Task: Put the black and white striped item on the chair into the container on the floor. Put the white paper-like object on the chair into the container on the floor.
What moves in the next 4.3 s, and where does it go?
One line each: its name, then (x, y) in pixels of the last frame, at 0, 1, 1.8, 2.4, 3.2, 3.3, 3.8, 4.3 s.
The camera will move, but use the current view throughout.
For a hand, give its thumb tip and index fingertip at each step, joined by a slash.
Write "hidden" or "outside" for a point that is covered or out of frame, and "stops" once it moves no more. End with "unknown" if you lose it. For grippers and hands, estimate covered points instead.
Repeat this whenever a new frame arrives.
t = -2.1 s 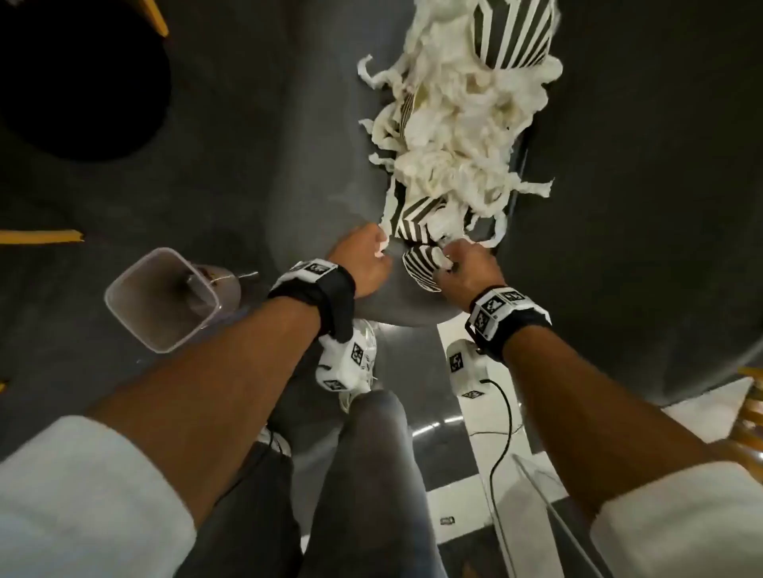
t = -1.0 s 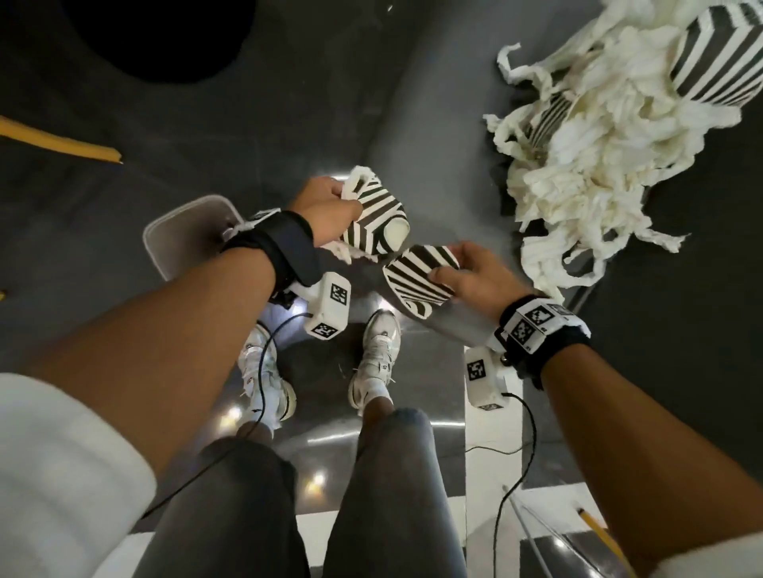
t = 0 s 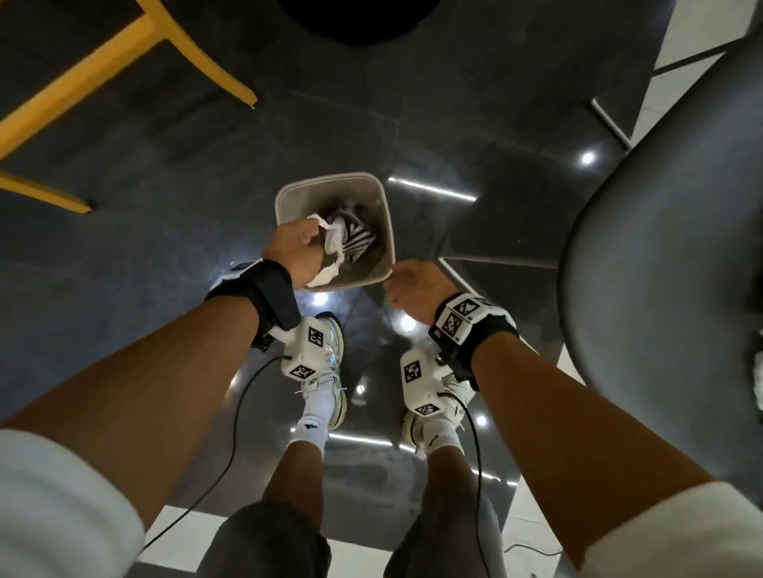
black and white striped paper cup: hidden hidden (714, 209) (597, 296) (463, 176) (407, 166) (261, 167) (322, 219)
clear plastic wrapper with white paper: hidden hidden outside (736, 187) (506, 230) (446, 216) (273, 168) (340, 228)
left hand: (318, 252)/(333, 240) outside outside (659, 353)/(643, 265) (483, 216)/(492, 226) (421, 209)/(432, 216) (267, 195)/(267, 188) (303, 241)/(304, 208)
right hand: (387, 285)/(386, 280) outside outside (697, 286)/(708, 201) (505, 224)/(490, 220) (442, 208)/(435, 203) (294, 182)/(297, 170) (342, 230)/(366, 216)

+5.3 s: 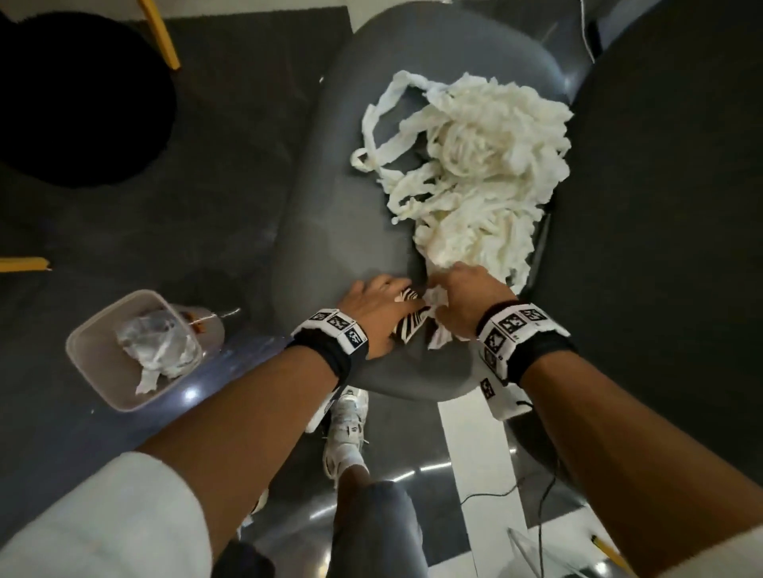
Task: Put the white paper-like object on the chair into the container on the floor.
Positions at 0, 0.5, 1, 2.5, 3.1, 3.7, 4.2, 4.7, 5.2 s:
black and white striped paper cup: (410, 315) (352, 281) (117, 317) hidden hidden (158, 326) stops
small white paper strip: (438, 312) (371, 325) (152, 335) hidden hidden hidden hidden hidden hidden
bunch of white paper strips: (483, 137) (483, 137) (483, 137) (483, 137) (439, 164) (315, 284) (313, 294) (291, 296) (308, 291)
left hand: (393, 342)/(422, 301) (343, 301)/(351, 280) (108, 341)/(117, 336) (359, 194)/(366, 176) (435, 184)/(435, 172) (273, 280)/(266, 298) (281, 292)/(265, 273) (267, 297)/(264, 290) (283, 293)/(276, 275)
right hand: (437, 305)/(428, 284) (382, 317)/(388, 315) (151, 315)/(164, 323) (402, 236)/(400, 231) (441, 261)/(434, 256) (376, 240)/(376, 218) (325, 253)/(307, 219) (316, 276)/(306, 252) (350, 212)/(320, 165)

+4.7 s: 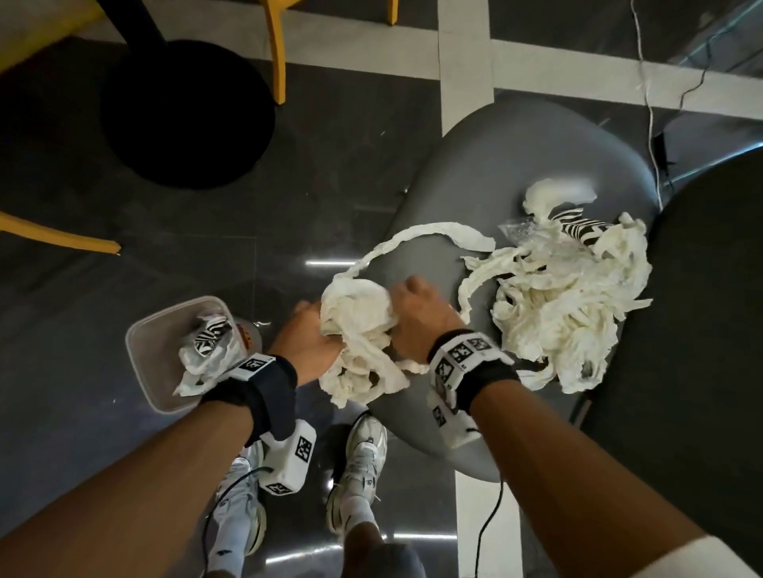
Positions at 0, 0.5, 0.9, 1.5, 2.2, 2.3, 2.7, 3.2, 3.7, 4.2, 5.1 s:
bunch of white paper strips: (359, 337) (374, 336) (316, 318) (184, 332) (186, 333) (186, 333) (186, 333) (186, 333) (186, 333) (186, 333) hidden
tangle of white paper strips: (566, 310) (566, 310) (566, 310) (566, 310) (566, 310) (566, 310) (566, 310) (543, 315) (475, 296) (373, 319) (195, 359)
left hand: (351, 338)/(348, 330) (364, 336)/(360, 317) (307, 313)/(300, 295) (175, 358)/(174, 333) (190, 347)/(199, 336) (227, 333)/(237, 327) (471, 291)/(480, 276) (525, 336)/(531, 322) (417, 289)/(415, 301) (306, 309)/(304, 326) (159, 345)/(164, 373)
right hand: (402, 327)/(394, 301) (440, 271)/(421, 222) (295, 306)/(293, 310) (181, 347)/(182, 327) (218, 348)/(212, 336) (260, 333)/(248, 321) (541, 289)/(537, 276) (582, 326)/(599, 297) (549, 312)/(563, 268) (493, 333)/(493, 322) (323, 322)/(316, 313)

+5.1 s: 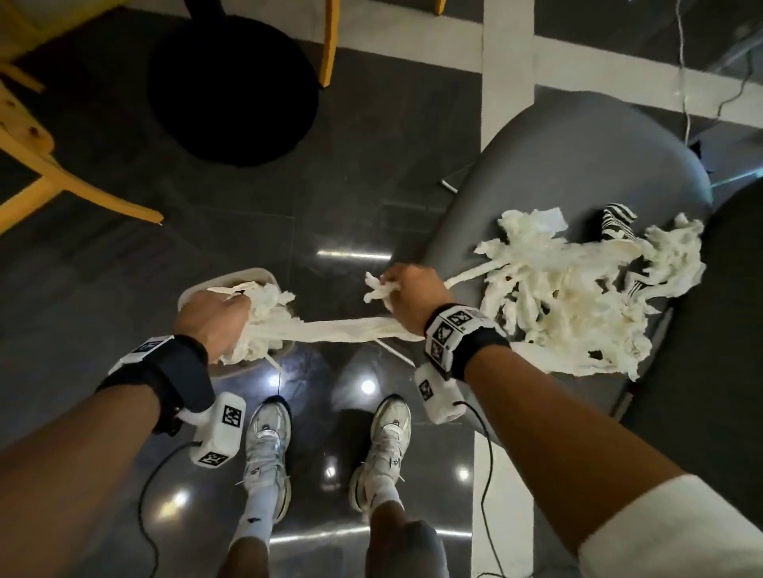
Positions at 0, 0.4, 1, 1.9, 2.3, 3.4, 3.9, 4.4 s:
tangle of white paper strips: (265, 322) (219, 320) (196, 320) (238, 307) (249, 312) (251, 313) (261, 317) (261, 317)
left hand: (238, 304)/(239, 332) (207, 319)/(219, 324) (151, 315)/(167, 323) (236, 338)/(239, 323) (241, 351)/(223, 306) (233, 313)/(231, 300) (238, 297)/(242, 268) (239, 296)/(246, 269)
right hand: (391, 295)/(382, 286) (217, 295)/(204, 279) (188, 283)/(193, 272) (244, 326)/(241, 326) (264, 365)/(253, 346) (255, 302)/(255, 311) (303, 309)/(302, 279) (308, 308)/(316, 300)

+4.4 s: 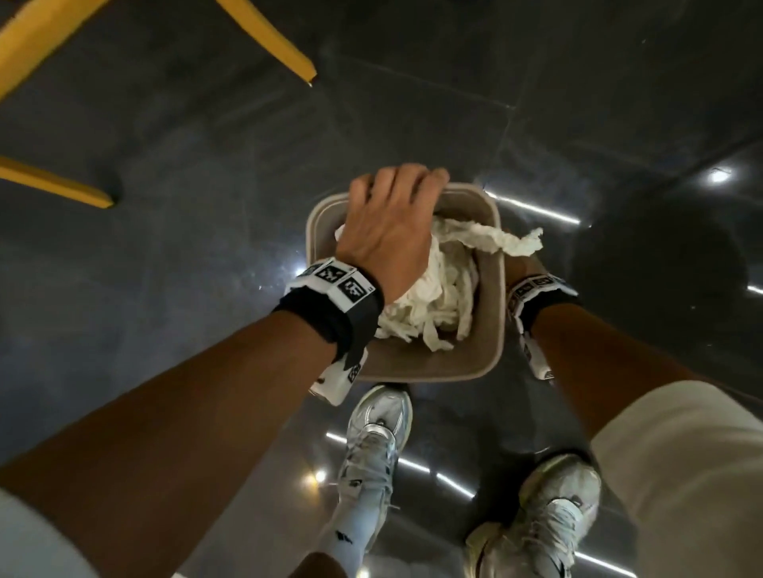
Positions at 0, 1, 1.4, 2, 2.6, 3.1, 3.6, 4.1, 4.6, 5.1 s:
tangle of white paper strips: (436, 286) (401, 272) (372, 249) stops
left hand: (410, 231)/(437, 180) (327, 273)/(348, 193) (520, 319)/(561, 264) unknown
right hand: (487, 271)/(500, 260) (409, 337)/(398, 282) (626, 434)/(590, 343) unknown

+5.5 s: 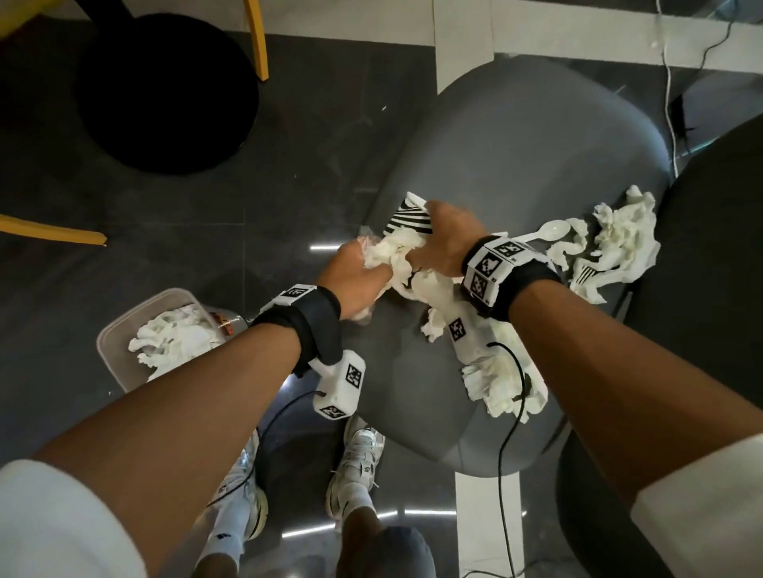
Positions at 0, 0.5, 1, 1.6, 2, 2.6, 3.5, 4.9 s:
black and white striped paper cup: (410, 218) (218, 253) (111, 304) (85, 343) (151, 323) (168, 316) (180, 318) (180, 318)
white paper strips with clear plastic: (393, 256) (208, 298) (113, 350) (86, 368) (148, 355) (167, 336) (197, 350) (197, 350)
left hand: (384, 269)/(388, 260) (208, 308)/(199, 263) (103, 363)/(100, 324) (80, 383)/(62, 346) (112, 362)/(126, 342) (162, 341)/(155, 331) (154, 327)/(159, 309) (148, 313)/(154, 300)
right hand: (409, 260)/(421, 226) (211, 296)/(226, 282) (106, 345)/(125, 318) (86, 374)/(91, 353) (153, 348)/(159, 325) (166, 345)/(177, 319) (287, 326)/(292, 318) (312, 321)/(319, 304)

